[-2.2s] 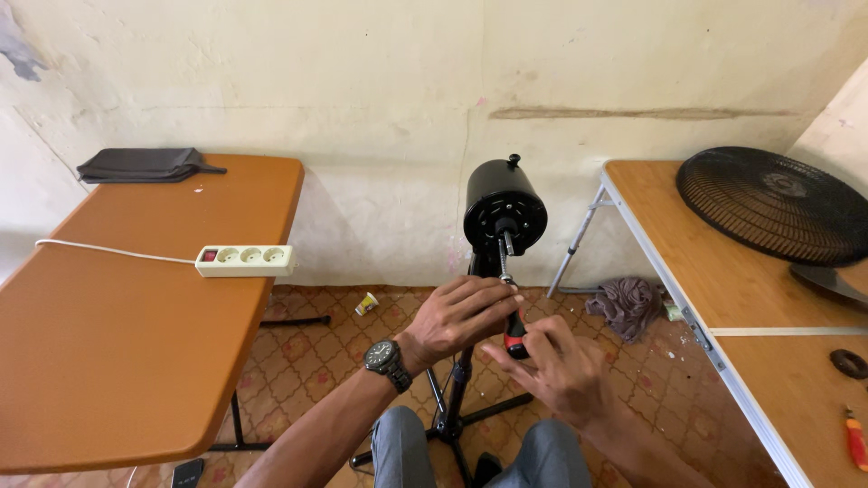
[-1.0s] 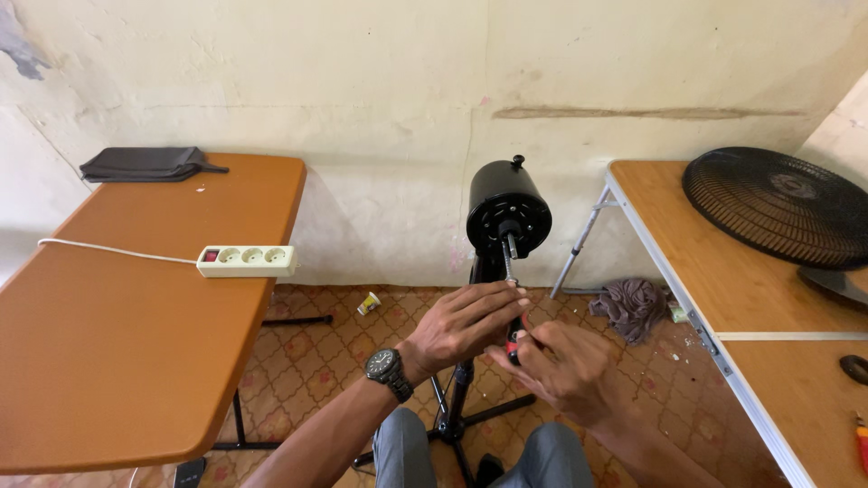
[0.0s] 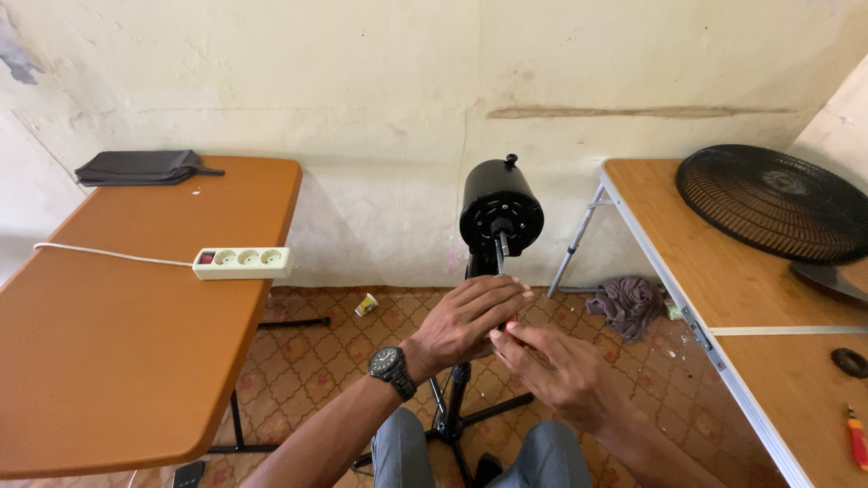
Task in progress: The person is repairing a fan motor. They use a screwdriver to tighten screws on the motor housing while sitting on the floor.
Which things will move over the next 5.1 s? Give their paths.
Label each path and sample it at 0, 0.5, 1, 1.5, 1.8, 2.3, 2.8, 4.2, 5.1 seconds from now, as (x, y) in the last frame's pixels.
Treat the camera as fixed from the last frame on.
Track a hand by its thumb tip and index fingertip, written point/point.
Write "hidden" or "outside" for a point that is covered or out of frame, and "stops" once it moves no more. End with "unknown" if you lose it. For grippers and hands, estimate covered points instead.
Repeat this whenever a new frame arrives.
red and black screwdriver: (509, 320) (510, 321) (509, 309) (507, 307) (505, 302) (507, 294) (510, 289) (519, 303) (523, 322)
left hand: (513, 338)/(529, 292) (508, 332)/(527, 295) (501, 313)/(516, 277) (498, 311)/(512, 278) (469, 271)/(485, 240) (499, 194)/(503, 171) (497, 200)/(501, 176) stops
right hand: (501, 360)/(494, 332) (496, 360)/(500, 335) (511, 356)/(497, 331) (509, 358)/(499, 331) (506, 360)/(501, 329) (501, 339)/(501, 294) (536, 340)/(522, 289) (513, 314)/(523, 290) (519, 339)/(526, 306)

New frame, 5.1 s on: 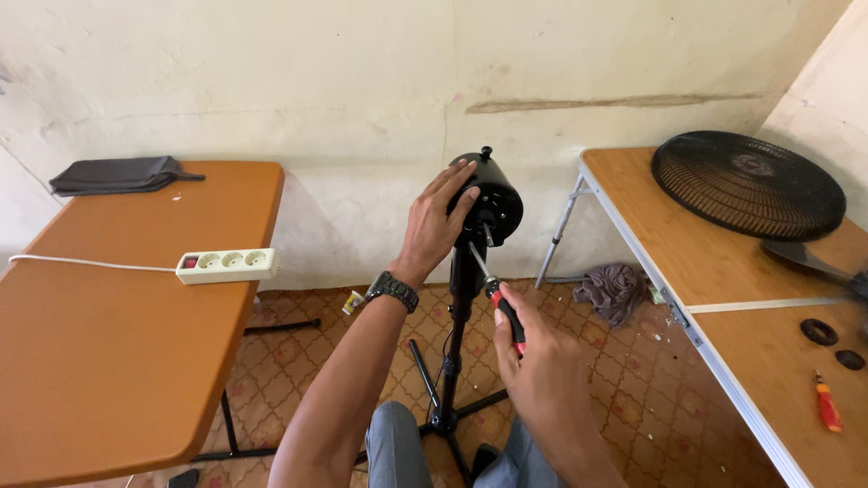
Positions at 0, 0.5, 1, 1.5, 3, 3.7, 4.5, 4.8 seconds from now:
red and black screwdriver: (499, 298) (508, 260) (505, 255) stops
left hand: (475, 190)/(472, 162) (474, 219)/(466, 206) (495, 238)/(498, 220) (497, 235)/(497, 220) (497, 235)/(497, 221) (497, 230)/(497, 219) (493, 241)/(492, 216) (451, 184)/(458, 159)
right hand: (497, 315)/(502, 284) (506, 287)/(515, 253) (502, 288)/(508, 253) (500, 285)/(510, 251) (503, 286)/(510, 248) (507, 285)/(508, 248) (501, 277)/(511, 241) (502, 282)/(514, 243)

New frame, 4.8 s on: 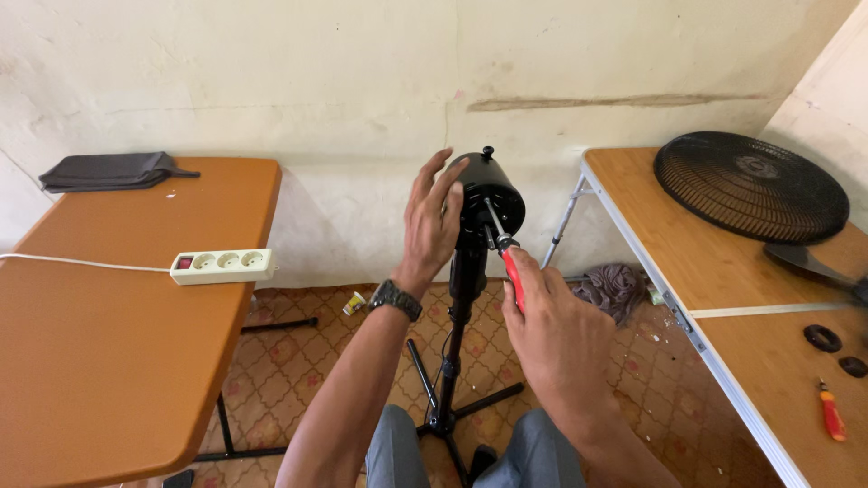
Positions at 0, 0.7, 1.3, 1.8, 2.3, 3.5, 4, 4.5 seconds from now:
red and black screwdriver: (510, 255) (506, 253) (509, 253) (510, 254) (513, 256) (526, 272) (538, 275) (533, 277)
left hand: (455, 186)/(463, 161) (470, 183)/(480, 171) (470, 185)/(478, 171) (470, 187)/(479, 172) (472, 187)/(480, 172) (471, 206)/(471, 177) (471, 239)/(466, 230) (504, 244)/(523, 249)
right hand: (508, 288)/(520, 249) (503, 277)/(516, 248) (503, 272)/(518, 250) (505, 265)/(518, 253) (511, 263)/(522, 253) (523, 288)/(537, 269) (534, 296)/(543, 273) (532, 304)/(539, 276)

